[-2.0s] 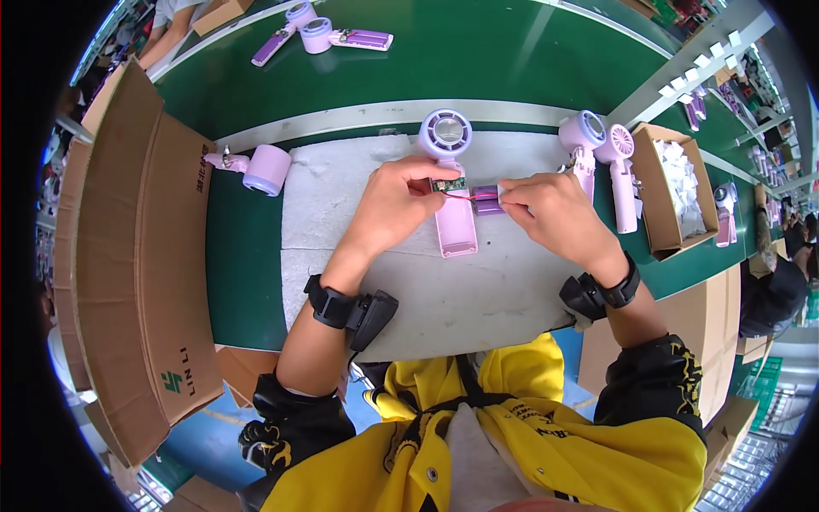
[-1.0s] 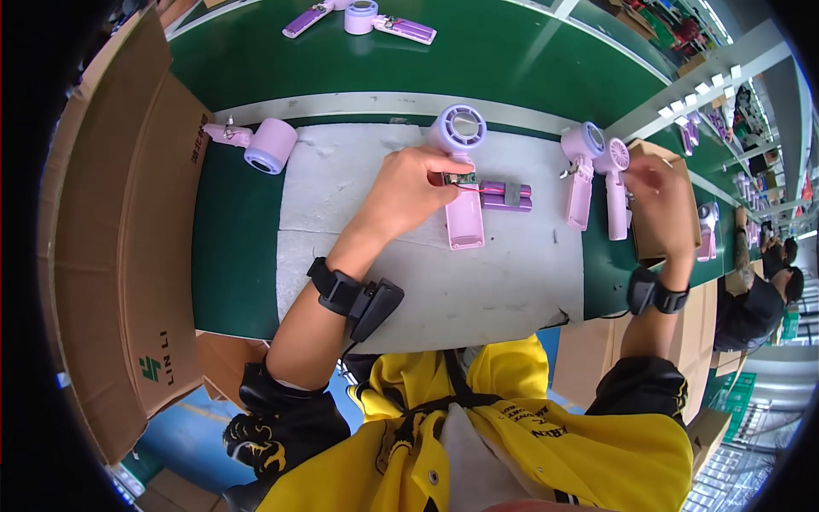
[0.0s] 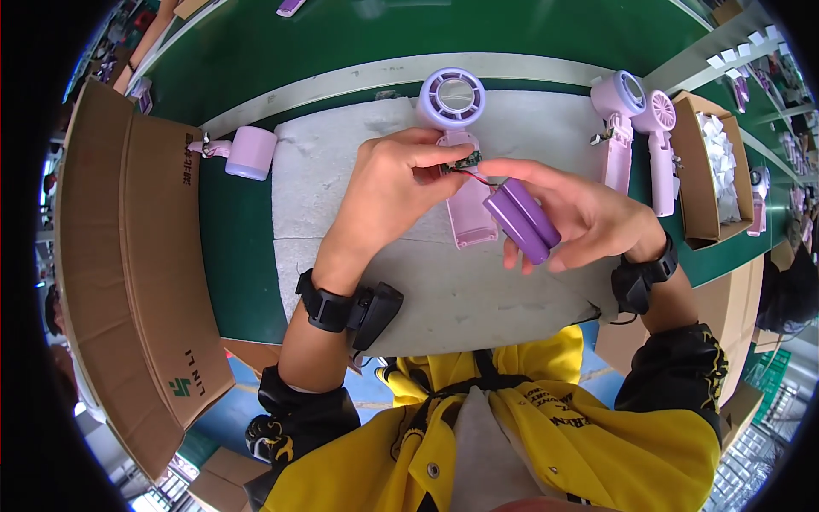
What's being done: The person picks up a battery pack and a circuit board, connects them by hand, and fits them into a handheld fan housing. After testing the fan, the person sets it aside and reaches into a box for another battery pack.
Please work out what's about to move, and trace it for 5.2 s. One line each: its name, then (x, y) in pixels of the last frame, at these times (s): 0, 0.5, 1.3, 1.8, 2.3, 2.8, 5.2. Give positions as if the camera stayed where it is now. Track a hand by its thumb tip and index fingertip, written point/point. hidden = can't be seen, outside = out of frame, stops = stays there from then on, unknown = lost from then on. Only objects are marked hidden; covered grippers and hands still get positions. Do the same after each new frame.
pink handheld fan housing: (462, 154) (462, 154) (462, 154) (466, 152) (472, 150) (430, 2) hidden
purple battery pack: (522, 220) (504, 222) (474, 211) (473, 206) (476, 204) (429, 22) hidden
pink handheld fan housing: (235, 151) (235, 151) (235, 151) (235, 151) (235, 151) (235, 151) (526, 154)
left hand: (454, 180)/(468, 146) (458, 175)/(470, 146) (454, 171)/(473, 146) (460, 187)/(473, 147) (467, 198)/(475, 149) (462, 134)/(448, 92) (546, 139)/(549, 124)
right hand: (543, 262)/(484, 177) (525, 270)/(484, 185) (489, 250)/(479, 199) (484, 240)/(479, 185) (489, 239)/(472, 173) (455, 107)/(438, 52) unknown

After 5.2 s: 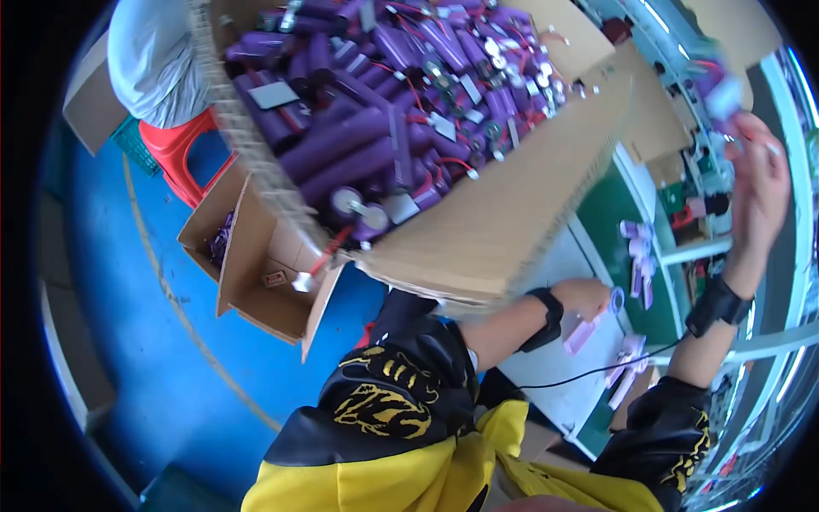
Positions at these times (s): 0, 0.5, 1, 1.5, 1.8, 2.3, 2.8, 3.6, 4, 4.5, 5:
pink handheld fan housing: (595, 320) (592, 312) (610, 312) stops
purple battery pack: (719, 92) (595, 337) (576, 323) (574, 323) (572, 325) (570, 327) (571, 329) (578, 330) (582, 331) (582, 331) (575, 329)
small green circuit board: hidden (602, 302) (560, 298) (556, 297) (550, 301) (553, 298) (555, 296) (552, 299) (553, 303) (556, 297) (551, 293)
left hand: (586, 321)/(593, 316) (568, 315)/(572, 312) (558, 307)/(569, 301) (559, 302)/(569, 299) (561, 295)/(571, 301) (563, 308)/(570, 306) (565, 308)/(572, 300) (563, 314)/(567, 307) (575, 307)/(568, 306) (567, 309)/(571, 307) (561, 307)/(570, 301)
right hand: (753, 139)/(744, 121) (609, 308)/(604, 303) (569, 313)/(579, 306) (563, 315)/(572, 308) (561, 315)/(569, 309) (560, 317)/(568, 310) (561, 318)/(569, 311) (570, 317)/(579, 306) (572, 318)/(578, 312) (569, 319)/(572, 311) (564, 320)/(567, 312)

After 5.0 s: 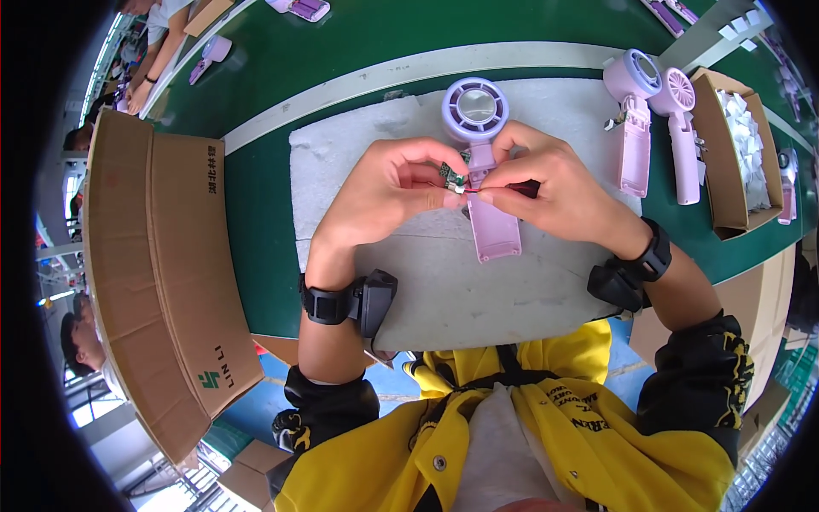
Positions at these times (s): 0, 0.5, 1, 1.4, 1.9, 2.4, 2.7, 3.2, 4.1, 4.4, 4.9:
purple battery pack: (525, 188) (523, 187) (527, 185) (522, 186) (526, 179) (533, 175) (532, 176) (542, 170) (547, 170) (548, 176) (541, 183)
small green circuit board: (453, 178) (456, 169) (466, 164) (483, 171) (486, 168) (494, 163) (493, 163) (488, 166) (498, 166) (494, 172) (493, 172)
left hand: (457, 200)/(466, 174) (457, 197)/(458, 167) (457, 190)/(465, 159) (462, 189)/(477, 155) (462, 184)/(476, 157) (467, 184)/(479, 156) (465, 183)/(478, 157) (468, 186)/(481, 158) (474, 189)/(483, 162) (474, 191)/(484, 162) (475, 183)/(484, 160)
right hand: (494, 197)/(482, 187) (491, 196)/(487, 189) (488, 189)/(489, 177) (487, 180)/(489, 154) (487, 183)/(492, 152) (491, 180)/(492, 145) (491, 180)/(493, 145) (503, 169)/(500, 150) (514, 169)/(512, 154) (515, 174)/(511, 159) (516, 177)/(509, 161)

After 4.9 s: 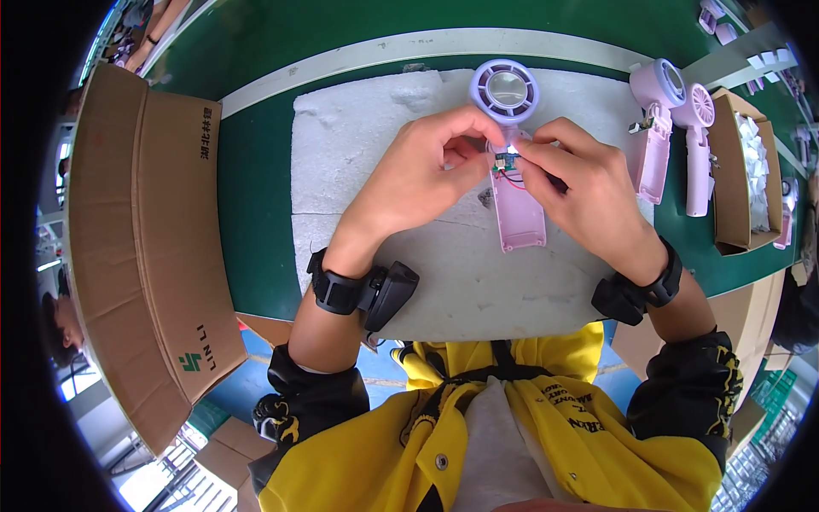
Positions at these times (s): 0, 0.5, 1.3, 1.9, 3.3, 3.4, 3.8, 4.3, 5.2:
purple battery pack: (554, 177) (550, 160) (544, 153) (543, 154) (549, 150) (545, 149) (552, 151) (554, 157) (543, 208)
small green circuit board: (505, 160) (495, 162) (480, 140) (480, 140) (487, 137) (484, 137) (488, 135) stops
left hand: (486, 169)/(498, 147) (481, 162)/(506, 153) (463, 157)/(495, 130) (464, 159)/(491, 133) (474, 153)/(500, 128) (470, 152)/(496, 127) (473, 151)/(498, 127) (475, 156)/(500, 132) (482, 161)/(499, 129)
right hand: (529, 168)/(524, 150) (517, 161)/(525, 145) (556, 171)/(559, 151) (556, 173)/(562, 169) (563, 167)/(565, 162) (563, 166)/(563, 162) (565, 155)/(575, 155) (761, 130)/(765, 129) (556, 244)/(503, 147)

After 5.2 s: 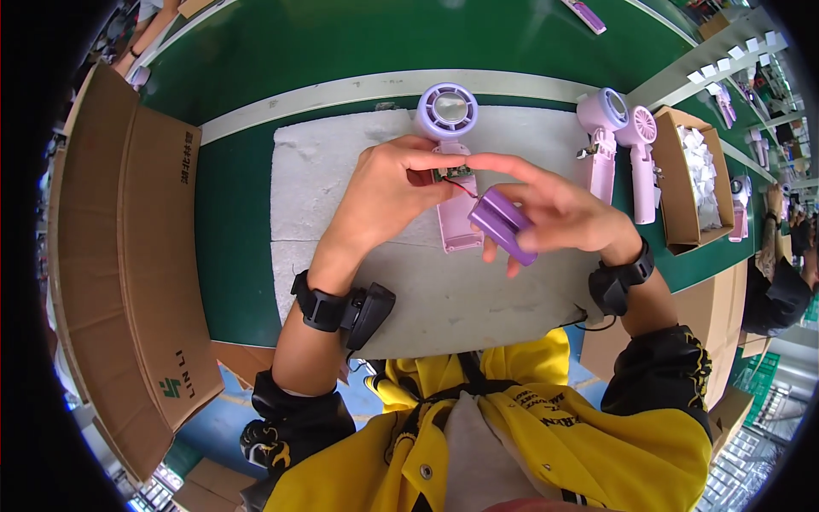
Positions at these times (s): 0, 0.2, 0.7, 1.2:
purple battery pack: (504, 227) (510, 219) (486, 228) (465, 222)
right hand: (518, 257)/(466, 175) (536, 267)/(472, 176) (503, 271)/(469, 190) (479, 258)/(465, 207)

